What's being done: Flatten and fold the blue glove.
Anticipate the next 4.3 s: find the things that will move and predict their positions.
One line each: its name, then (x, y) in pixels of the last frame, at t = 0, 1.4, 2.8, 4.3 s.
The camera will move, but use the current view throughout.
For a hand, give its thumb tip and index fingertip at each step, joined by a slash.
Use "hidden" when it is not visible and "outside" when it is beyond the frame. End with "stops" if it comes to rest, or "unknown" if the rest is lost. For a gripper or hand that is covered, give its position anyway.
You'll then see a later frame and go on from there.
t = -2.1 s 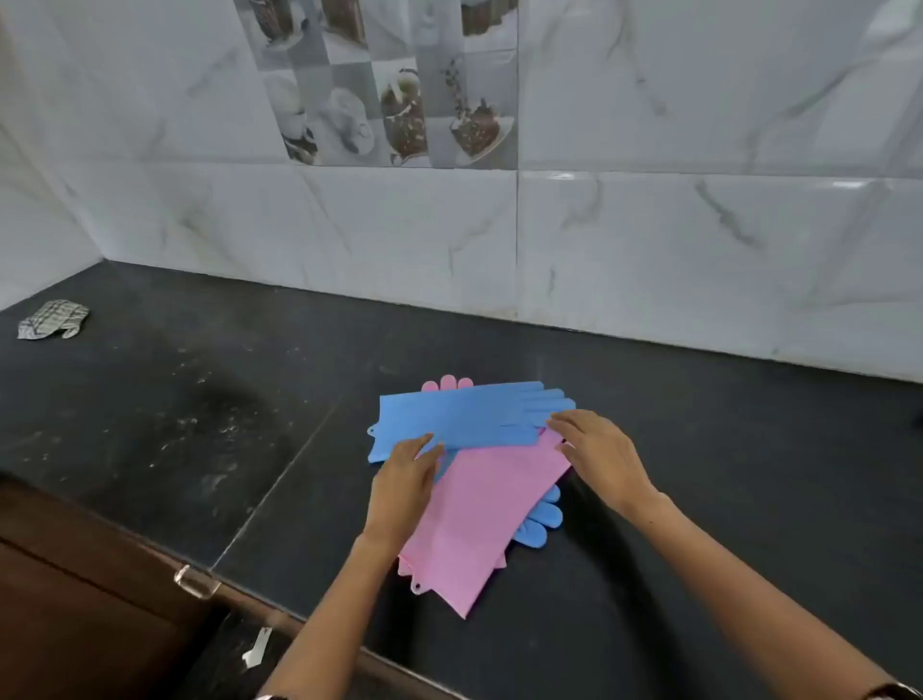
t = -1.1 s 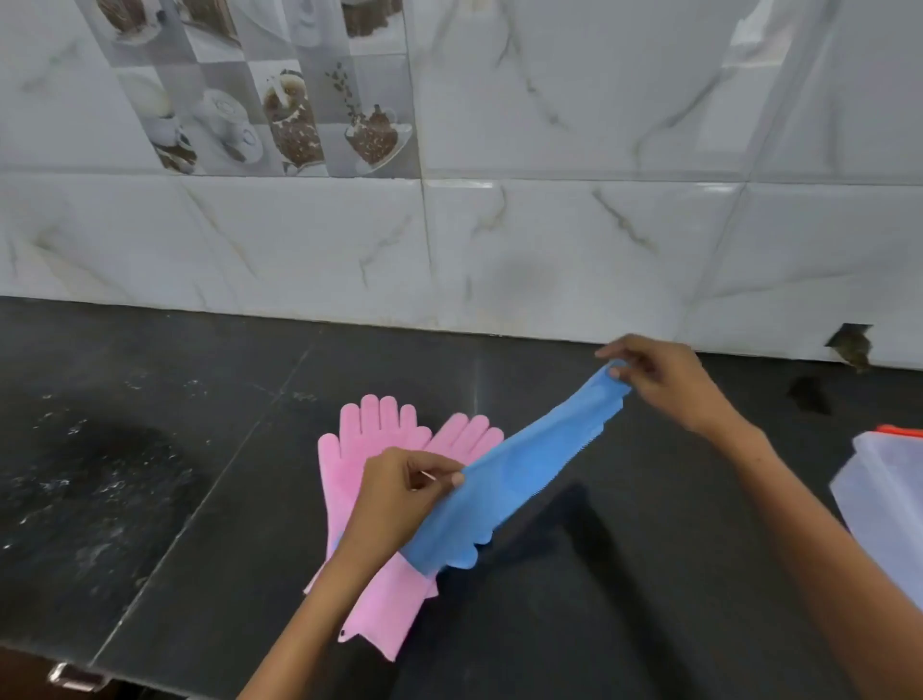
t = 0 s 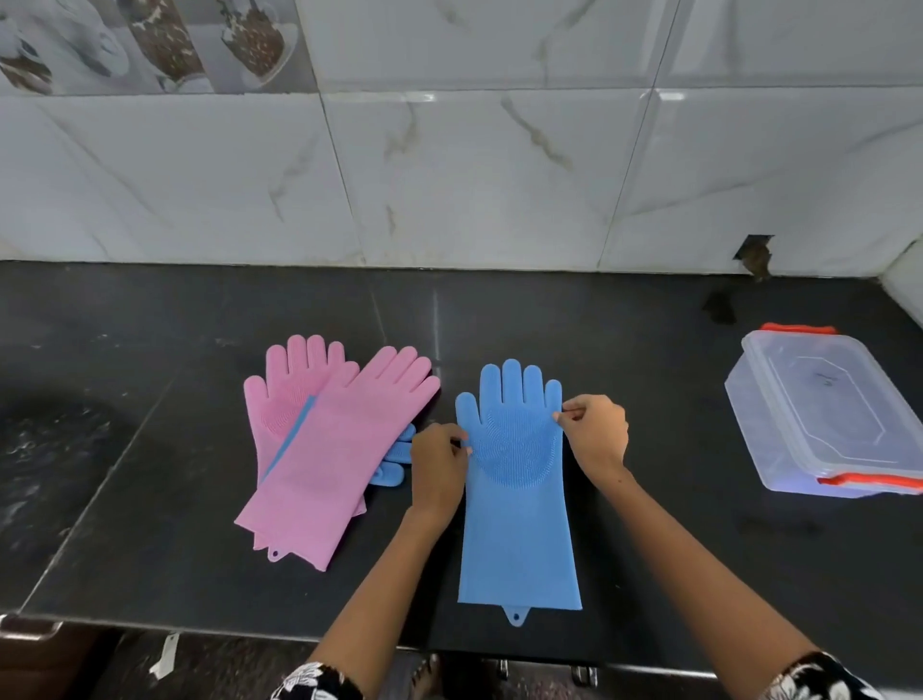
blue rubber glove: (515, 488) (638, 482) (638, 473) (638, 473)
blue rubber glove: (391, 459) (391, 459) (340, 447) (481, 476)
pink rubber glove: (335, 459) (335, 459) (226, 446) (250, 448)
left hand: (460, 447)/(467, 441) (584, 442)/(582, 435) (310, 430)/(310, 411) (423, 486)/(424, 486)
right hand: (559, 415)/(563, 413) (670, 437)/(678, 431) (414, 436)/(407, 437) (534, 377)/(537, 366)

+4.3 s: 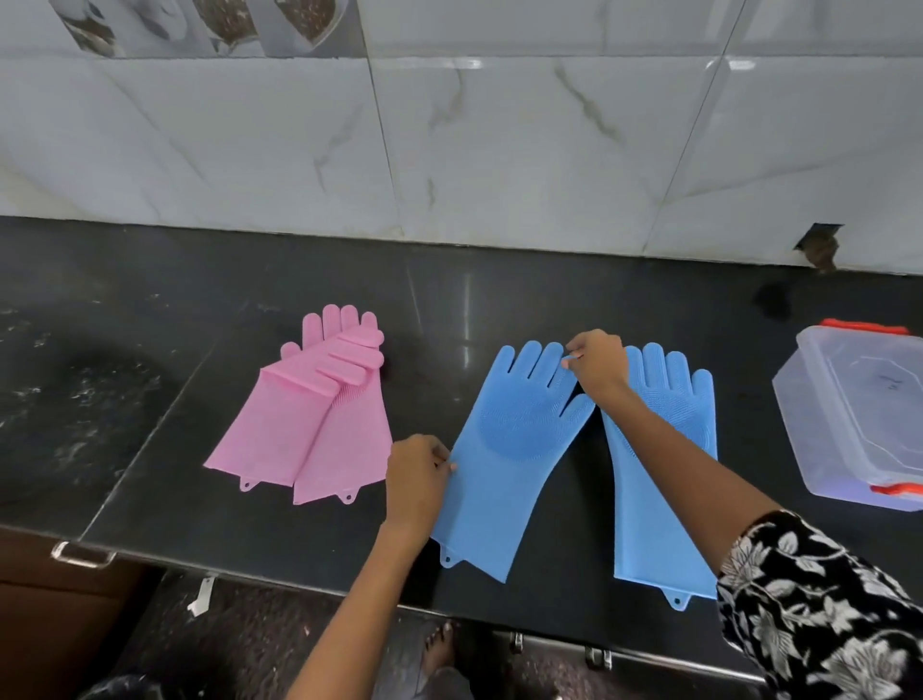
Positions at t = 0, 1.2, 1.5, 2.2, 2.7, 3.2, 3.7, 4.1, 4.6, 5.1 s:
blue rubber glove: (666, 469) (666, 469) (666, 469) (666, 469) (666, 469) (675, 498) (672, 487) (598, 419) (543, 458) (527, 451)
blue rubber glove: (508, 455) (534, 454) (536, 458) (534, 456) (525, 461) stops
left hand: (449, 460)/(450, 459) (492, 402)/(494, 399) (492, 403)/(493, 401) (489, 402)/(491, 400) (533, 387)/(527, 386) (741, 438)/(713, 437) (709, 412)/(700, 416) (558, 385)/(551, 381) (515, 398)/(503, 399) (487, 385)/(478, 376)
right hand: (567, 360)/(572, 350) (578, 449)/(577, 448) (579, 453)/(579, 448) (577, 450)/(579, 446) (670, 472)/(677, 467) (735, 562)/(752, 560) (736, 558)/(736, 559) (608, 506)/(605, 498) (590, 432)/(597, 439) (567, 379)/(572, 376)

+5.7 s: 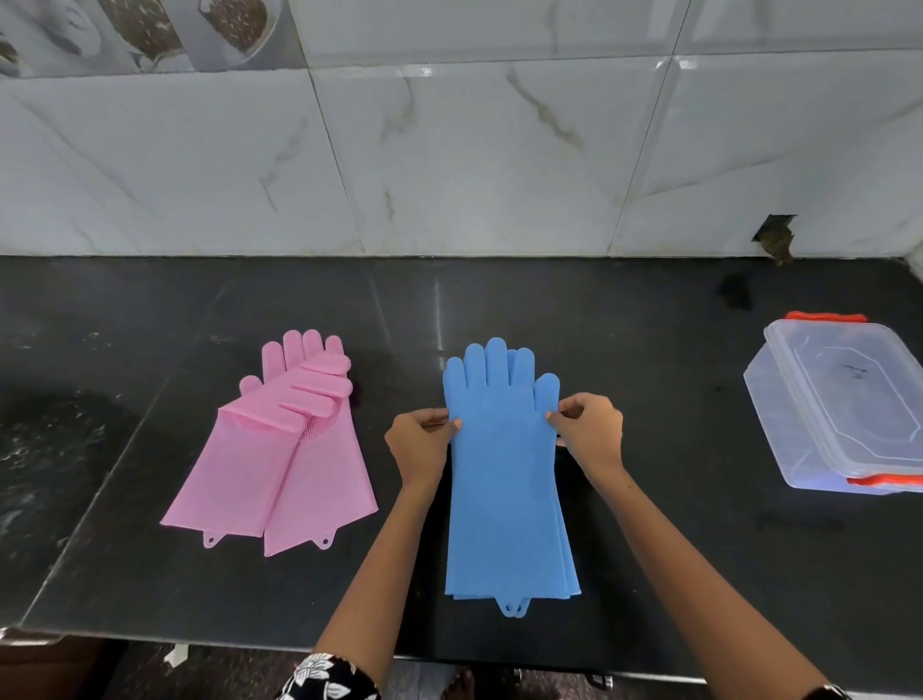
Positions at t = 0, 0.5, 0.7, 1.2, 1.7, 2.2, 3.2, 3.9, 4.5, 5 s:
blue rubber glove: (503, 473) (504, 478) (504, 477) (504, 476) (505, 475) (505, 475) (516, 481) (512, 484) (514, 482) (508, 407)
left hand: (460, 419)/(448, 410) (462, 394)/(450, 391) (460, 395)/(450, 393) (461, 448)/(453, 448) (464, 540)/(459, 537) (462, 537)/(462, 534) (485, 559)/(480, 555) (444, 519)/(459, 484) (437, 545)/(473, 524) (459, 418)/(464, 420)
right hand: (552, 414)/(555, 415) (544, 366)/(556, 361) (523, 360)/(536, 354) (562, 404)/(569, 403) (550, 548)/(562, 547) (555, 543)/(562, 554) (590, 546)/(593, 545) (587, 510)/(571, 485) (569, 520)/(550, 514) (558, 421)/(552, 422)

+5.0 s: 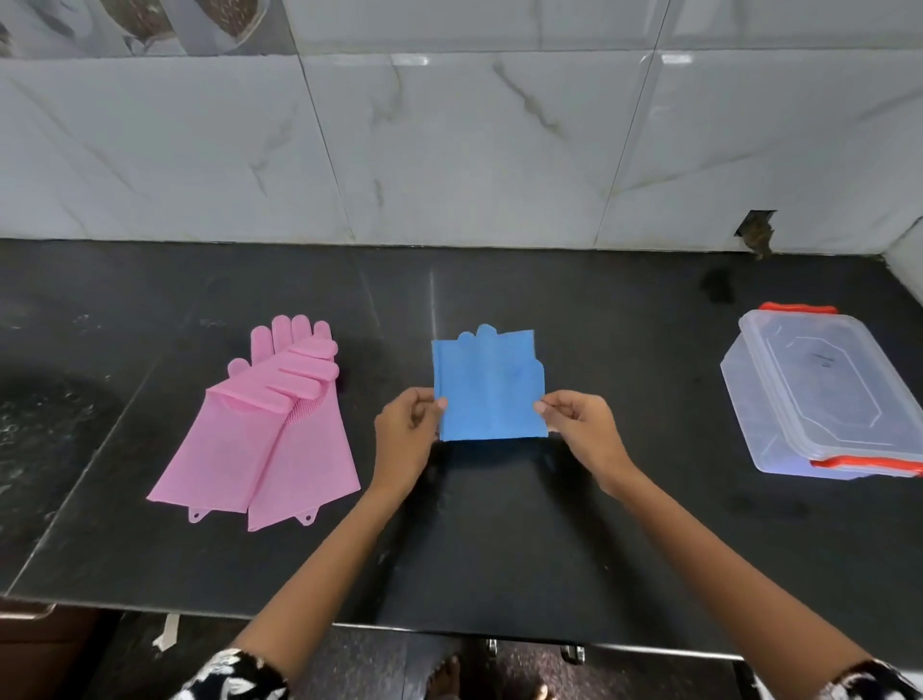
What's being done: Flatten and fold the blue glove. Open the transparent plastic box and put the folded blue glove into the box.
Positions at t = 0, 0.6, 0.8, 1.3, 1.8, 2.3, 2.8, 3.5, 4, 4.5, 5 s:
transparent plastic box with red latches: (813, 407) (813, 407) (813, 407) (813, 407) (813, 407) (813, 407) (813, 407) (813, 407) (818, 403) (748, 392) (689, 416)
transparent plastic lid: (831, 382) (831, 382) (831, 382) (831, 382) (831, 382) (831, 382) (831, 382) (831, 382) (844, 380) (766, 372) (700, 398)
left hand: (441, 400)/(445, 402) (462, 418)/(453, 413) (458, 398)/(454, 393) (453, 380)/(443, 394) (463, 396)/(474, 361) (483, 405)/(472, 355) (472, 405)/(471, 365) (514, 395)/(515, 369) (768, 392)/(773, 353) (729, 413)/(727, 391) (699, 462)/(695, 447)
right hand: (537, 405)/(532, 406) (527, 416)/(540, 420) (535, 404)/(551, 411) (527, 392)/(538, 402) (513, 396)/(492, 363) (498, 407)/(509, 351) (506, 416)/(515, 355) (559, 379)/(555, 367) (789, 409)/(835, 388) (784, 440)/(772, 392) (799, 418)/(804, 389)

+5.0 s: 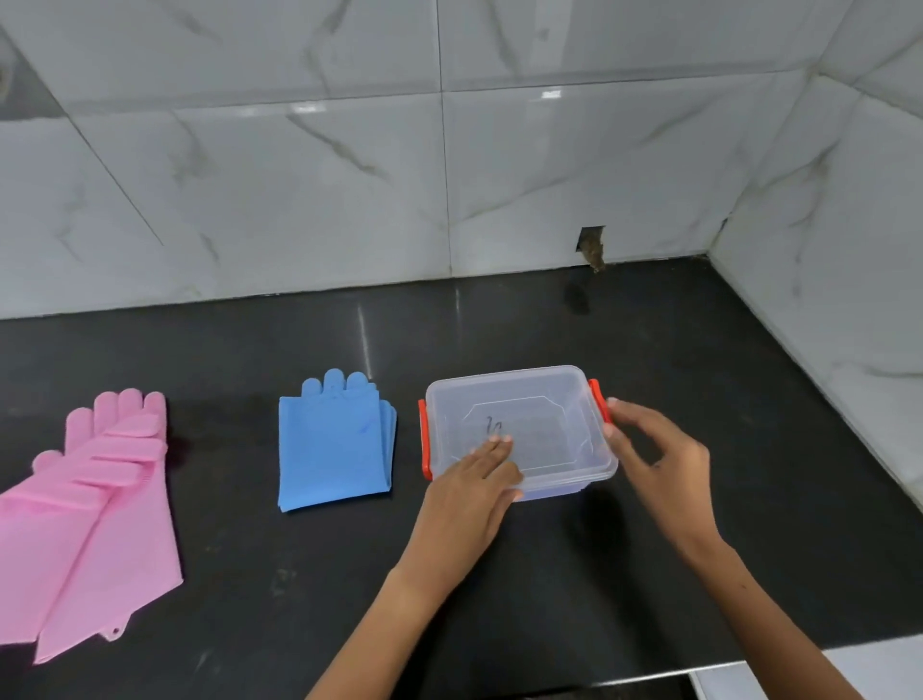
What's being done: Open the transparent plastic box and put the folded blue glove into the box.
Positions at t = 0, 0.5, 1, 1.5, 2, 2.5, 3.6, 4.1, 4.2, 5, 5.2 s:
transparent plastic lid: (518, 426) (519, 423) (516, 424) (517, 427) (515, 428) (517, 427) (543, 366) (533, 308) (529, 316) (500, 347) (500, 347)
left hand: (518, 492)/(519, 475) (523, 484)/(522, 451) (520, 476)/(520, 453) (415, 432)/(426, 432) (433, 447)/(436, 429) (432, 448)/(435, 431) (444, 367)/(449, 336) (457, 297)/(447, 289) (459, 314)/(448, 308) (421, 347)/(420, 339) (404, 416)/(400, 393)
right hand: (600, 434)/(605, 404) (612, 414)/(601, 426) (589, 426)/(594, 401) (590, 425)/(597, 399) (505, 493)/(483, 380) (500, 481)/(481, 392) (532, 407)/(513, 349) (636, 265)/(604, 286) (601, 287)/(594, 296) (572, 343)/(567, 328) (588, 417)/(586, 397)

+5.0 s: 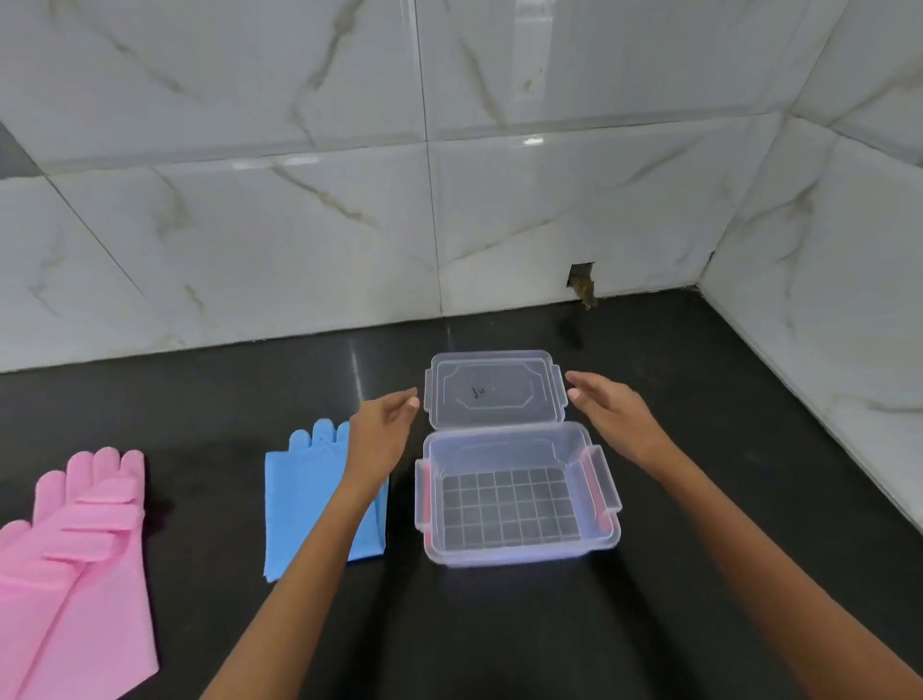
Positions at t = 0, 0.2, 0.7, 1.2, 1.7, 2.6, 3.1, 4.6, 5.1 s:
blue rubber glove: (312, 498) (312, 498) (312, 498) (312, 498) (319, 503) (328, 535) (323, 544) (420, 484) (558, 489)
blue rubber glove: (381, 483) (381, 483) (381, 483) (381, 483) (378, 488) (326, 595) (322, 611) (423, 557) (559, 553)
transparent plastic box with red latches: (515, 495) (515, 495) (533, 500) (540, 508) (547, 523) stops
left hand: (413, 398)/(411, 388) (397, 476)/(392, 449) (455, 533)/(441, 487) (450, 535)/(436, 483) (304, 447)/(302, 414) (258, 537)/(241, 543) (251, 553)/(236, 552) (335, 475)/(331, 457) (484, 479)/(488, 480)
right hand: (569, 390)/(563, 372) (590, 471)/(586, 448) (625, 510)/(625, 465) (600, 513)/(603, 466) (350, 623)/(335, 581) (405, 575)/(381, 539) (371, 524)/(393, 521) (480, 457)/(490, 445) (606, 466)/(611, 455)

